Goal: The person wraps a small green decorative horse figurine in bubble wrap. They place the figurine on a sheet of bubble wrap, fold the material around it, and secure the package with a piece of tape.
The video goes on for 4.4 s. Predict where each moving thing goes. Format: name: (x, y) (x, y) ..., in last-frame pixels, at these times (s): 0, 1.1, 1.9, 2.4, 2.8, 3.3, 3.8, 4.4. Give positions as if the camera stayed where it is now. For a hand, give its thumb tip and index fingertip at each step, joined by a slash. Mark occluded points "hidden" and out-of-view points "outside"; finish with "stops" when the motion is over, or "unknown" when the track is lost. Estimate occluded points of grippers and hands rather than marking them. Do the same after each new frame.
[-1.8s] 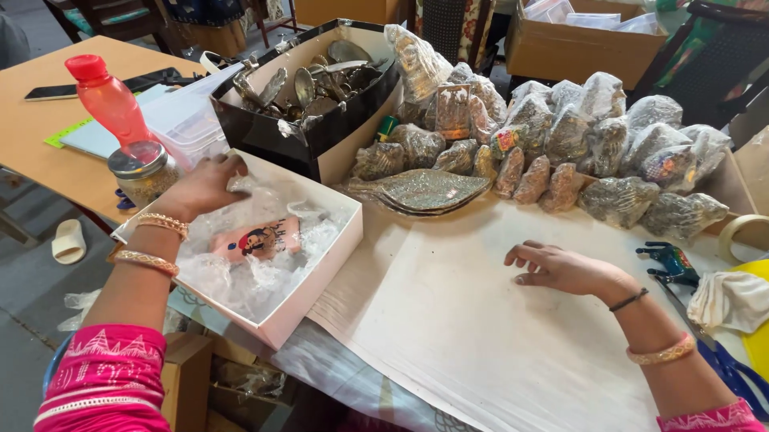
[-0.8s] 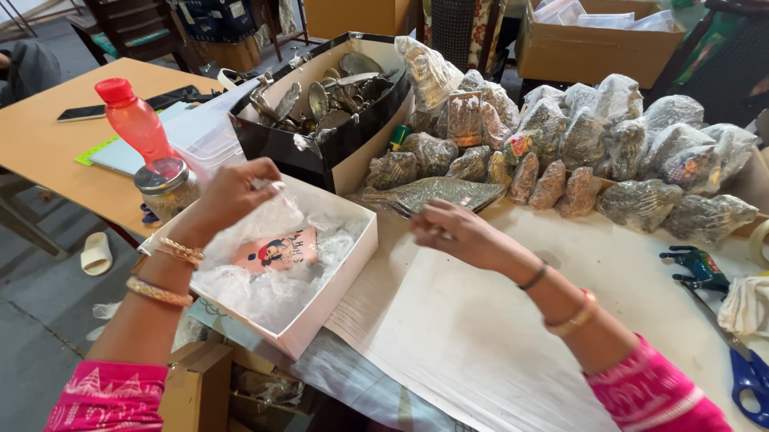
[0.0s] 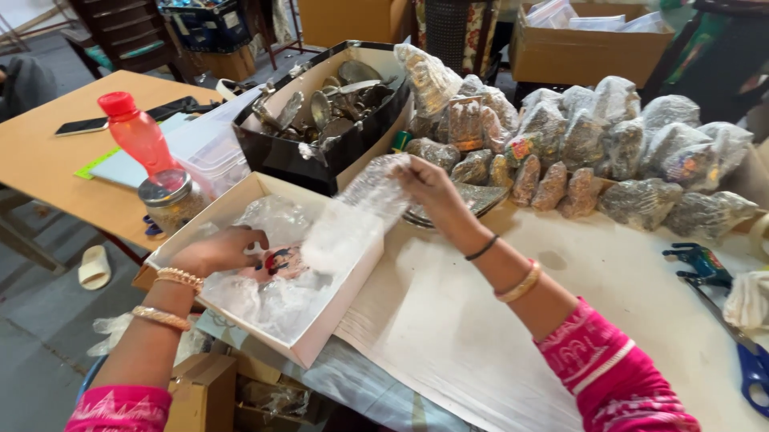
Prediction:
clear bubble wrap sheet: (356, 216) (565, 225) (553, 204) (561, 223) (563, 232) (584, 231) (581, 233) (595, 231)
left hand: (257, 265)/(262, 249) (524, 240)/(541, 239) (536, 196)/(544, 190) (572, 216)/(556, 208) (561, 195)/(539, 195) (564, 179)/(557, 184) (554, 184)/(556, 183) (561, 188)/(556, 185)
right hand: (400, 174)/(404, 184) (592, 195)/(607, 180) (560, 241)/(562, 225) (587, 215)/(590, 202) (593, 205)/(604, 206) (605, 199)/(607, 192) (604, 202)/(613, 200) (634, 187)/(638, 190)

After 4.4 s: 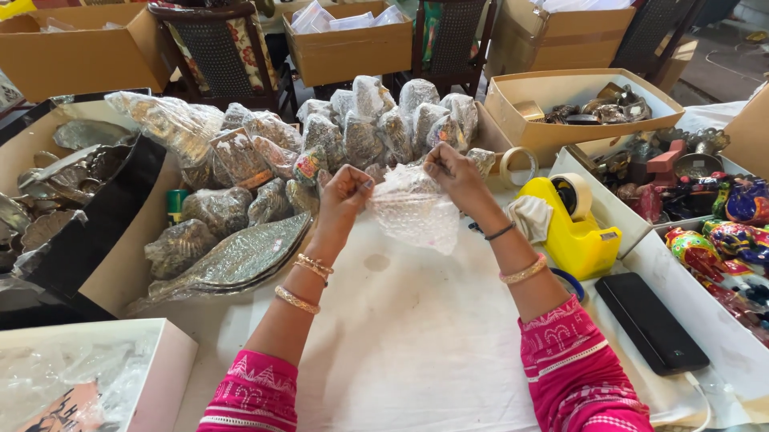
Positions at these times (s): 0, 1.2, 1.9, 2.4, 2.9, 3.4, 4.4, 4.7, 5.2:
clear bubble wrap sheet: (415, 210) (409, 215) (418, 199) (408, 203) (398, 235) (400, 219) (423, 217) (413, 221) (401, 229)
left hand: (374, 183)/(369, 182) (390, 197)/(382, 193) (386, 191)/(377, 187) (376, 183)/(366, 163) (386, 190)/(382, 187) (367, 182)/(362, 183) (409, 251)/(410, 225) (383, 214)/(377, 208) (384, 199)/(373, 195)
right hand: (427, 163)/(431, 164) (397, 187)/(404, 168) (437, 153)/(435, 149) (447, 149)/(452, 134) (405, 188)/(415, 183) (427, 169)/(433, 170) (440, 188)/(442, 180) (426, 175)/(429, 161) (403, 191)/(402, 189)

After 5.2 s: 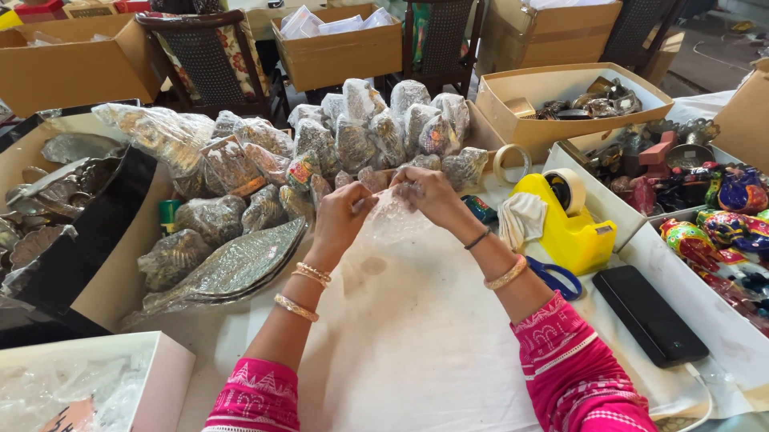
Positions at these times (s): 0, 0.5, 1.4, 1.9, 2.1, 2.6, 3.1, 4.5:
clear bubble wrap sheet: (396, 228) (396, 224) (398, 240) (403, 242) (404, 237) (409, 221) (408, 228) (415, 247)
left hand: (378, 199)/(368, 195) (369, 194)/(359, 194) (380, 189)/(376, 181) (380, 197)/(379, 190) (381, 197)/(381, 192) (366, 192)/(368, 185) (380, 193)/(377, 189) (364, 212)/(363, 208)
right hand: (397, 190)/(396, 188) (399, 184)/(398, 185) (392, 184)/(396, 185) (392, 184)/(393, 186) (397, 179)/(397, 180) (423, 159)/(425, 160) (425, 161)/(428, 166) (409, 195)/(417, 214)

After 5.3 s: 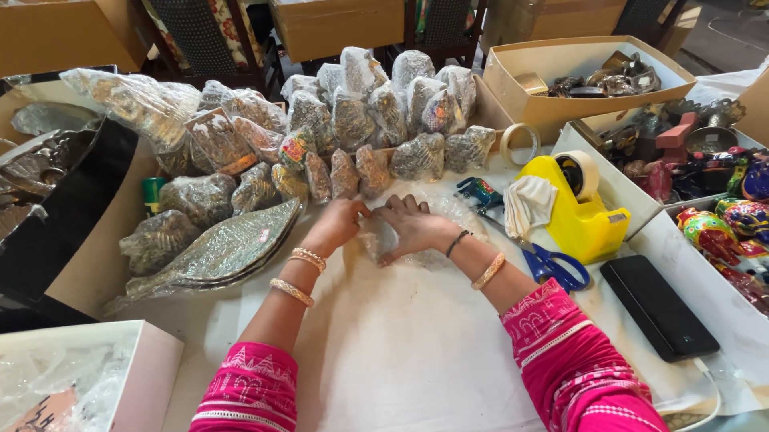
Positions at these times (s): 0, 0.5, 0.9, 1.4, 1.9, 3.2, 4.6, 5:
clear bubble wrap sheet: (415, 244) (413, 239) (420, 239) (411, 238) (426, 249) (428, 232) (441, 238) (441, 238)
small teal horse figurine: (481, 193) (481, 193) (481, 193) (481, 193) (481, 193) (475, 192) (386, 203) (382, 203)
white cloth rag: (529, 204) (529, 204) (529, 204) (529, 204) (529, 204) (529, 204) (515, 215) (390, 164)
left hand: (354, 224)/(369, 215) (372, 240)/(373, 233) (355, 261)/(371, 250) (347, 266)/(362, 254) (411, 219)/(408, 194) (413, 249)/(398, 208) (380, 194)/(383, 183) (357, 186)/(368, 183)
right hand: (384, 268)/(378, 213) (390, 270)/(376, 211) (371, 228)/(365, 212) (394, 186)/(393, 182) (401, 247)/(387, 212) (472, 206)/(483, 181) (503, 212)/(502, 193) (406, 177)/(401, 164)

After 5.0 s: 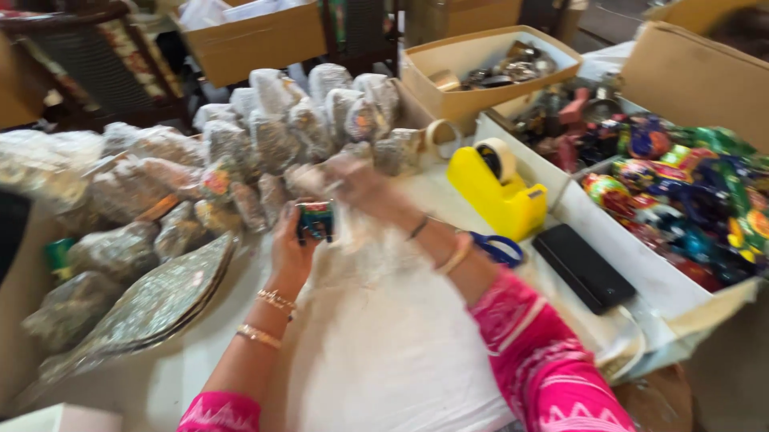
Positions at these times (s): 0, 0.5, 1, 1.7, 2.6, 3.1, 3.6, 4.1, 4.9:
small teal horse figurine: (315, 221) (330, 233) (327, 231) (309, 208) (326, 239) stops
green horse figurine: (673, 137) (673, 137) (673, 137) (673, 137) (673, 137) (673, 137) (729, 148) (716, 147) (759, 98)
white cloth rag: (312, 182) (341, 221) (348, 208) (339, 223) (444, 209) stops
left hand: (290, 206)/(302, 202) (314, 214)/(315, 218) (299, 215)/(302, 213) (306, 210)/(286, 205) (320, 231)/(312, 225) stops
right hand: (336, 191)/(328, 179) (327, 204)/(331, 205) (335, 181)/(338, 195) (316, 205)/(311, 184) (438, 126)/(458, 109) (674, 146)/(697, 141) (716, 125)/(717, 124) (706, 143)/(720, 127) outside/(750, 100)

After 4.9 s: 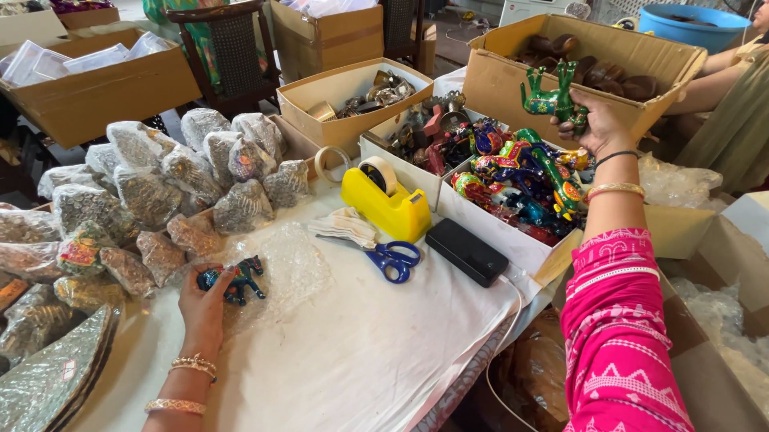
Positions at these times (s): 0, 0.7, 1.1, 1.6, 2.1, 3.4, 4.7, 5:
small teal horse figurine: (234, 280) (247, 262) (238, 255) (209, 240) (267, 233) (334, 186) (458, 154) (459, 163)
green horse figurine: (554, 98) (379, 151) (283, 238) (265, 276) (278, 273) stops
left hand: (230, 272)/(220, 268) (219, 257)/(230, 252) (215, 254)/(223, 246) (179, 249)/(186, 238) (241, 240)/(245, 229) (281, 281)/(265, 256) (276, 283)/(262, 262) (274, 279)/(258, 258)
right hand: (574, 88)/(560, 97) (413, 163)/(385, 119) (323, 238)/(280, 214) (298, 277)/(275, 255) (268, 224)/(260, 197) (335, 193)/(344, 172) (473, 136)/(466, 136) (464, 130)/(464, 130)

